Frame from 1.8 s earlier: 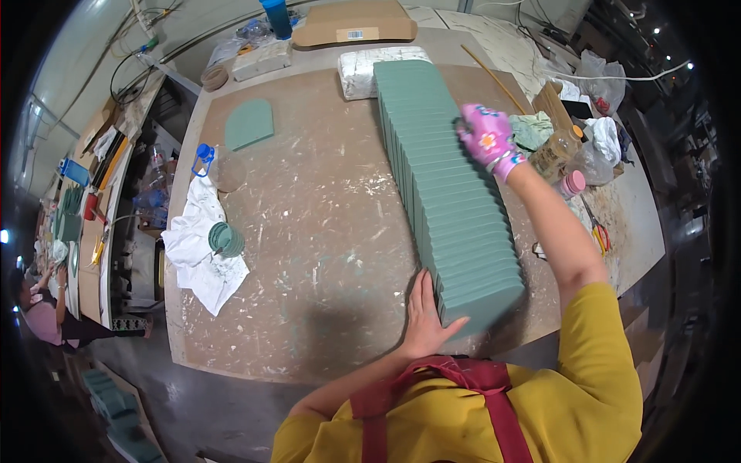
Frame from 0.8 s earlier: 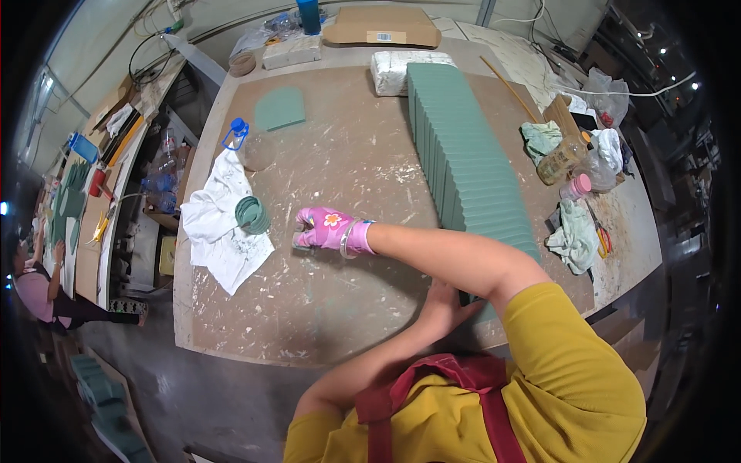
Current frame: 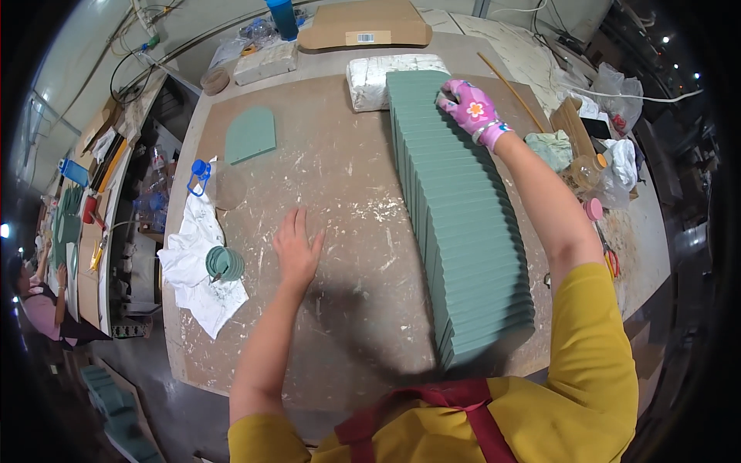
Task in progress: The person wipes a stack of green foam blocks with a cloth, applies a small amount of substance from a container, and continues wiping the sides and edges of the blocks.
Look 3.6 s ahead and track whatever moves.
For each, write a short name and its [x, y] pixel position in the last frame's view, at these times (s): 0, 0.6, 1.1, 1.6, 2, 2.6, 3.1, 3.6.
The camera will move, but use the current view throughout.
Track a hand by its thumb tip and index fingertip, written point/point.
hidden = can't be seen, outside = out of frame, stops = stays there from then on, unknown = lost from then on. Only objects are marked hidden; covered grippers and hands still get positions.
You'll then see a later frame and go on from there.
small grey-green sponge pad: [442, 97] [475, 83] [449, 76] [476, 99] [458, 91] [414, 132] [217, 302] [237, 298]
left hand: [319, 235]/[300, 209] [317, 236]/[301, 213] [314, 238]/[300, 216] [313, 237]/[301, 216] [313, 236]/[300, 216] [316, 231]/[304, 212] [394, 354]/[396, 331] [343, 422]/[351, 417]
right hand: [444, 96]/[447, 87] [464, 81]/[468, 78] [455, 75]/[461, 70] [470, 97]/[477, 95] [464, 88]/[470, 87] [410, 132]/[412, 119] [230, 311]/[233, 301] [245, 293]/[240, 284]

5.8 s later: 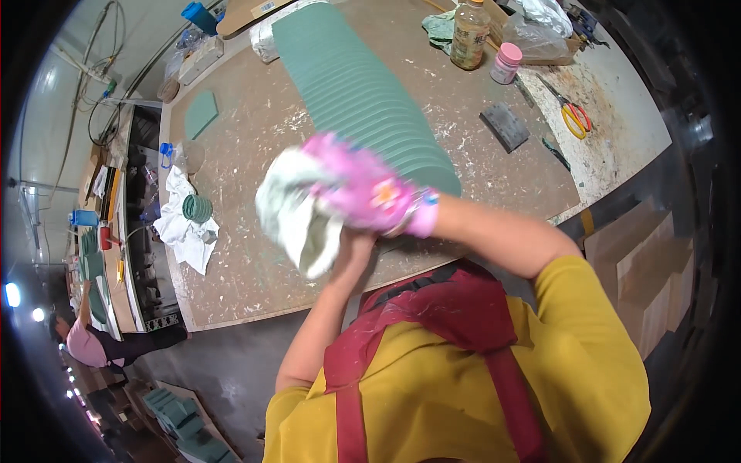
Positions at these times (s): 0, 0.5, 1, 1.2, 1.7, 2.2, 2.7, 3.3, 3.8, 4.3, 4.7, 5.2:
pale green-white wiping cloth: [296, 211] [478, 151] [376, 142] [340, 147] [345, 151] [359, 163] [365, 145] [368, 131] [369, 113] [338, 77] [266, 143] [268, 138]
left hand: [388, 220]/[361, 191] [382, 198]/[321, 167] [389, 133]/[385, 101] [365, 174]/[367, 148] [381, 173]/[376, 151] [392, 156]/[391, 138] [383, 140]/[387, 119] [393, 133]/[397, 113] [392, 113]/[394, 96] [321, 71]/[319, 53] [253, 150]/[251, 141] [259, 145]/[260, 136]
right hand: [318, 193]/[294, 160] [494, 146]/[492, 128] [408, 184]/[405, 128] [399, 193]/[406, 129] [392, 197]/[410, 123] [393, 191]/[415, 123] [393, 202]/[414, 126] [392, 203]/[412, 132] [389, 205]/[406, 135] [385, 204]/[386, 137] [379, 203]/[373, 141] [366, 166]/[365, 116]

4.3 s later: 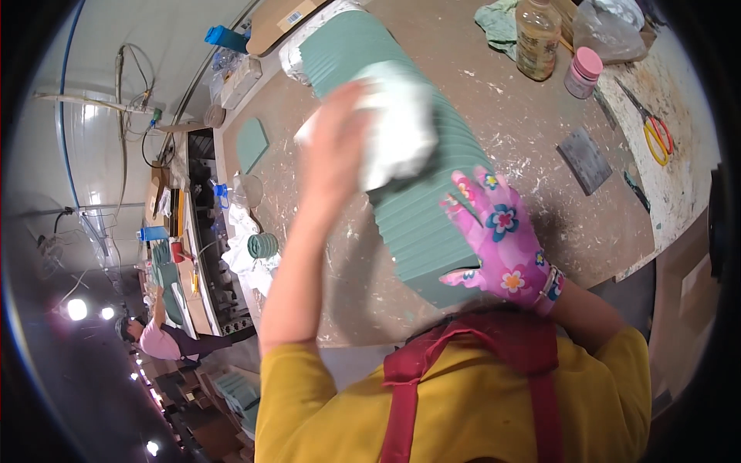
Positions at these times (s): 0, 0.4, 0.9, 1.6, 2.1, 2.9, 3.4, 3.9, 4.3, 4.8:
pale green-white wiping cloth: [388, 125] [322, 194] [326, 185] [330, 109] [317, 164] [335, 150] [396, 47] [311, 91] [317, 138] [322, 88]
left hand: [367, 117]/[361, 92] [311, 198]/[308, 186] [317, 190]/[317, 178] [307, 123]/[307, 114] [293, 143]/[292, 137] [324, 132]/[312, 120] [390, 66]/[385, 50] [311, 62]/[315, 50] [299, 112]/[294, 102] [312, 83]/[312, 76]
right hand: [450, 272]/[451, 196] [442, 272]/[437, 201] [429, 237]/[426, 173] [428, 181]/[427, 129] [413, 153]/[413, 106] [410, 146]/[413, 97] [412, 149]/[423, 106] [410, 148]/[410, 99] stops

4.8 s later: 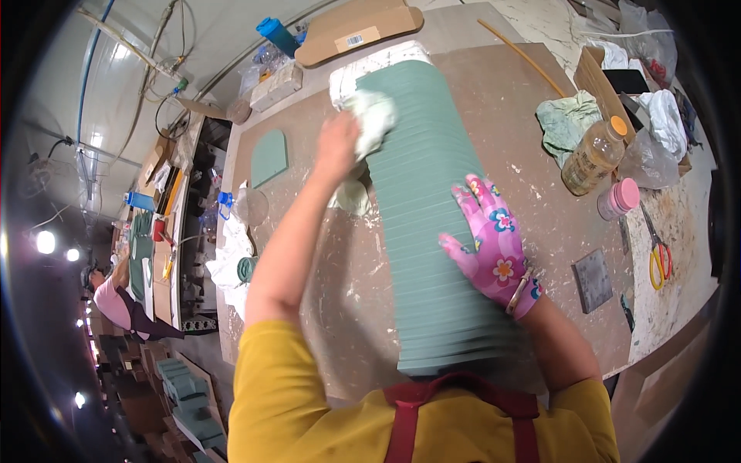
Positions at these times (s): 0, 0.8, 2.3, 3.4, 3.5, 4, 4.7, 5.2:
pale green-white wiping cloth: [366, 133] [363, 73] [365, 95] [311, 168] [334, 125] [320, 139] [348, 141] [345, 152]
left hand: [359, 125]/[360, 116] [359, 78]/[350, 70] [354, 82]/[361, 75] [312, 130]/[325, 119] [321, 107]/[335, 93] [313, 115]/[327, 102] [367, 94]/[352, 79] [369, 103]/[363, 87]
right hand: [446, 240]/[460, 191] [447, 243]/[461, 192] [405, 95]/[431, 68] [411, 87]/[428, 67] stops

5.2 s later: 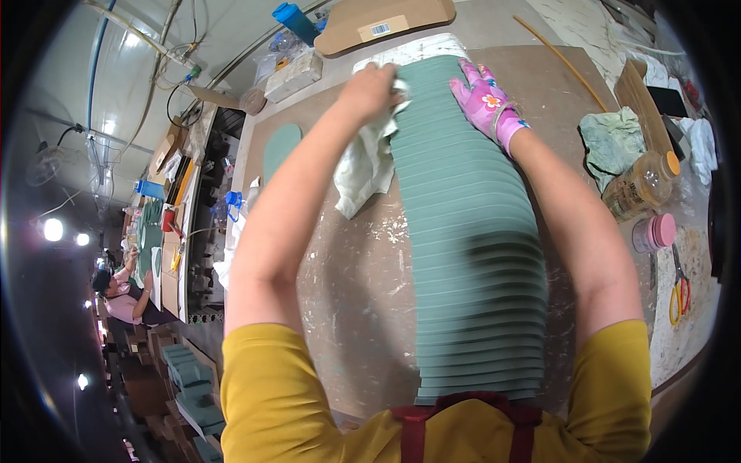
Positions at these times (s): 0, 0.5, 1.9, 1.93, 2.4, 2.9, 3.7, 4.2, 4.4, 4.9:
pale green-white wiping cloth: [368, 153] [429, 85] hidden hidden outside hidden [575, 408] [548, 390] [511, 389] [504, 385]
small grey-green sponge pad: hidden hidden hidden hidden hidden [265, 320] [265, 320] [271, 301] [273, 295] [362, 309]
left hand: [397, 99]/[390, 80] [424, 62]/[418, 55] unknown

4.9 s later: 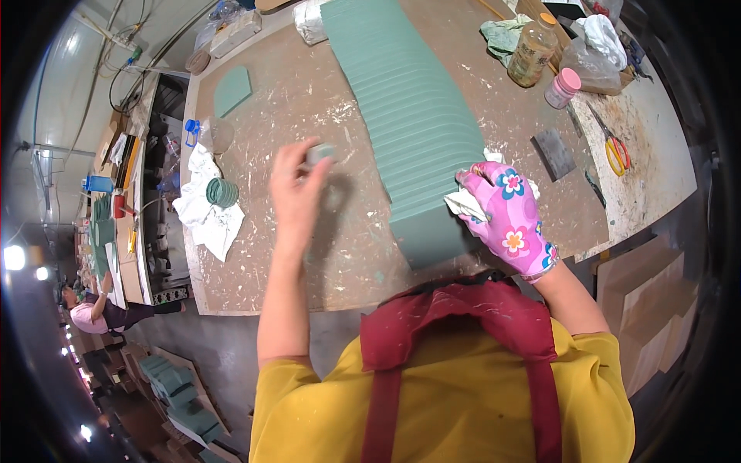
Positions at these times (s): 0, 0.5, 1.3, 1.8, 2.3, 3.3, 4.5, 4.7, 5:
small grey-green sponge pad: [321, 153] [394, 129] [423, 144] [425, 146] [451, 138] [400, 100] [392, 70] [428, 65] [331, 83]
left hand: [328, 162]/[315, 144] [394, 132]/[392, 118] [415, 154]/[422, 134] [424, 153]/[427, 133] [443, 149]/[446, 133] [400, 110]/[397, 88] [396, 77]/[391, 60] [424, 73]/[420, 59] [337, 88]/[332, 75]
right hand: [469, 214]/[466, 177] [465, 217]/[462, 180] [459, 214]/[460, 181] [457, 215]/[457, 182] [457, 214]/[459, 181] [459, 224]/[460, 188] stops

